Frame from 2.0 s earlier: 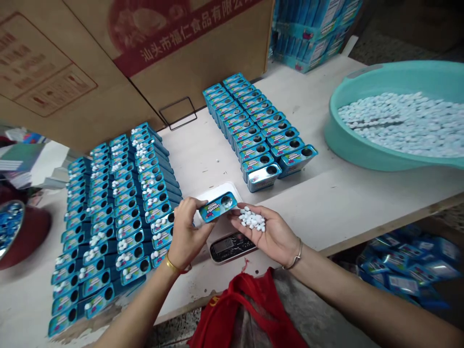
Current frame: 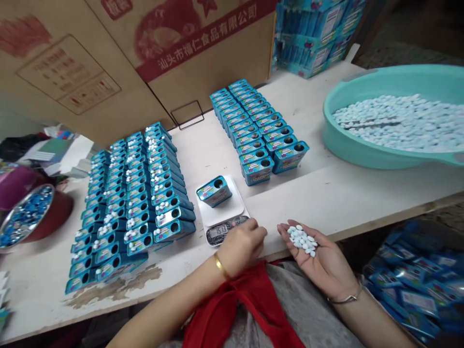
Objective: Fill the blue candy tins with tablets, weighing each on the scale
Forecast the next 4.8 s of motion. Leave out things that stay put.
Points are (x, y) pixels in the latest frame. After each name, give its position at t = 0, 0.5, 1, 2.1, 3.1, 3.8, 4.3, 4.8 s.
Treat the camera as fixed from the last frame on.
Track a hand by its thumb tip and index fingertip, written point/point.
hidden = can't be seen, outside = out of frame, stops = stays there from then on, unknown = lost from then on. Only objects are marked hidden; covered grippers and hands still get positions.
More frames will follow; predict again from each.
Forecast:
blue candy tin: (215, 191) (215, 191) (215, 191) (215, 191) (215, 191) (215, 191) (259, 180) (264, 165)
handful of white tablets: (302, 240) (281, 226) (278, 217) (274, 257) (260, 222) (278, 221) (270, 220) (281, 226)
left hand: (262, 239)/(262, 241) (212, 174)/(213, 175) (224, 175)/(227, 175) (267, 249)/(264, 248) (205, 182)/(209, 178) (196, 188)/(199, 184) (254, 183)/(259, 167) (276, 181)/(273, 161)
right hand: (298, 229)/(292, 221) (276, 217)/(271, 212) (274, 209)/(270, 204) (262, 239)/(260, 236) (257, 211)/(246, 210) (275, 209)/(265, 205) (267, 206)/(261, 207) (272, 219)/(269, 214)

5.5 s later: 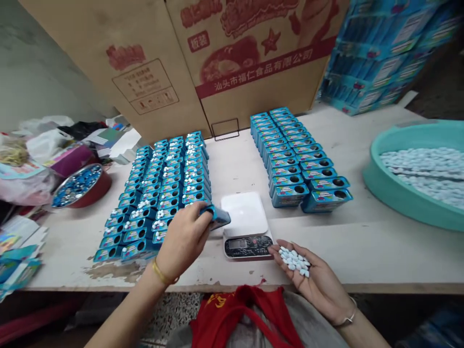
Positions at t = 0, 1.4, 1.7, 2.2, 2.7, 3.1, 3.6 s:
blue candy tin: (216, 217) (245, 202) stops
handful of white tablets: (294, 261) (285, 245) (276, 240) (275, 232) (276, 234) (278, 232) (310, 288)
left hand: (215, 224)/(213, 223) (229, 205)/(232, 198) (238, 201)/(235, 203) (261, 224)/(271, 218) (263, 228)/(265, 226) (254, 202)/(260, 198) (302, 275)/(298, 273)
right hand: (288, 248)/(279, 241) (282, 233)/(273, 227) (274, 229)/(265, 225) (273, 219)/(268, 213) (273, 221)/(265, 214) (276, 217)/(262, 210) (297, 265)/(294, 257)

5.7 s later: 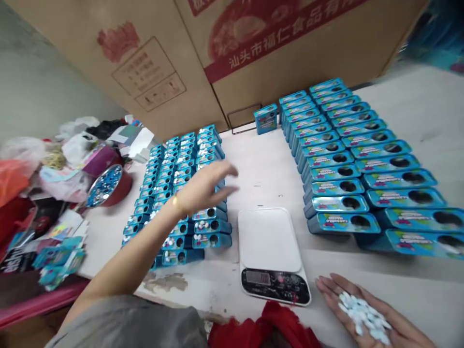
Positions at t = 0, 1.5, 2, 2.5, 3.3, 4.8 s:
handful of white tablets: (364, 316) (363, 341) (348, 329) (340, 304) (376, 313) outside
left hand: (238, 185)/(241, 176) outside (340, 329)/(338, 327) (275, 233)/(280, 233) (241, 242)/(248, 227) outside
right hand: (352, 306)/(337, 277) (344, 310)/(326, 288) (326, 287)/(321, 279) (334, 282)/(322, 271) (372, 283)/(356, 280) outside/(339, 339)

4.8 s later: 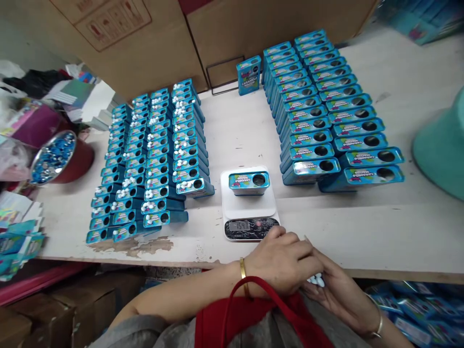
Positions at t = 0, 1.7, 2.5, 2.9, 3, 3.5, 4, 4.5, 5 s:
blue candy tin: (194, 188) (194, 188) (257, 184) (251, 181) stops
handful of white tablets: (316, 280) (310, 241) (312, 264) (308, 248) (308, 247) (301, 243) (288, 230) (288, 224) (291, 219)
left hand: (313, 271)/(311, 268) (213, 163)/(208, 157) (260, 190)/(256, 182) (212, 177)/(213, 167) (209, 183)/(212, 173) (234, 209)/(235, 181) (262, 206)/(264, 172) (279, 224)/(287, 216) (259, 184)/(267, 178)
right hand: (305, 255)/(298, 254) (299, 222)/(295, 226) (301, 238)/(292, 246) (301, 231)/(289, 226) (301, 230)/(289, 225) (295, 228)/(284, 222) (282, 212)/(269, 210) (280, 204)/(269, 194) (287, 201)/(273, 193)

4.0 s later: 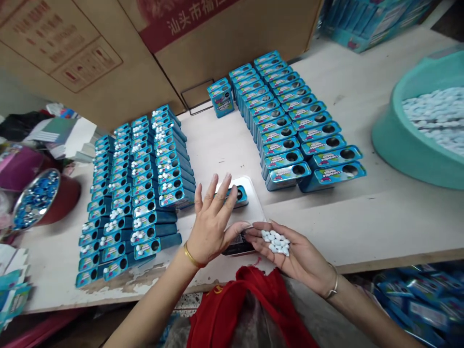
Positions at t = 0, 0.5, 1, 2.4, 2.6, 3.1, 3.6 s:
handful of white tablets: (276, 242) (273, 236) (274, 232) (295, 243) (282, 239) (305, 271) (292, 264)
left hand: (245, 223)/(241, 190) (264, 238)/(270, 229) (238, 203)/(244, 196) (231, 201)/(232, 200) (241, 195)/(243, 192) (300, 261)/(296, 259) (281, 245)/(282, 244)
right hand: (268, 224)/(256, 224) (264, 216)/(251, 209) (269, 213)/(254, 207) (288, 225)/(275, 217) (277, 220)/(261, 216) (289, 237)/(282, 237) (280, 240)/(275, 237)

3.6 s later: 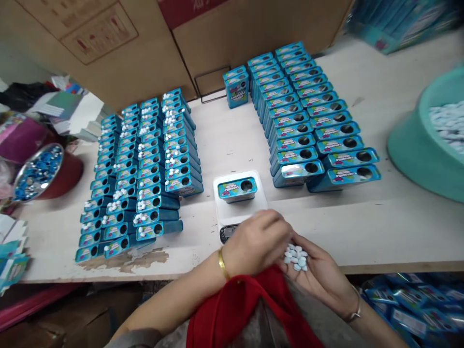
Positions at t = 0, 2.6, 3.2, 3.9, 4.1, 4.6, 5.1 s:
blue candy tin: (182, 185) (182, 185) (226, 187) (237, 188) stops
handful of white tablets: (296, 256) (306, 230) (302, 253) (308, 245) (308, 242) (298, 238) (270, 227)
left hand: (289, 236)/(290, 236) (206, 126)/(207, 121) (226, 193)/(218, 191) (202, 181)/(203, 172) (200, 186)/(202, 176) (222, 200)/(223, 184) (246, 200)/(250, 191)
right hand: (284, 233)/(281, 229) (291, 222)/(291, 211) (290, 234)/(281, 228) (301, 228)/(293, 222) (303, 226)/(295, 218) (290, 221)/(282, 215) (266, 208)/(254, 206)

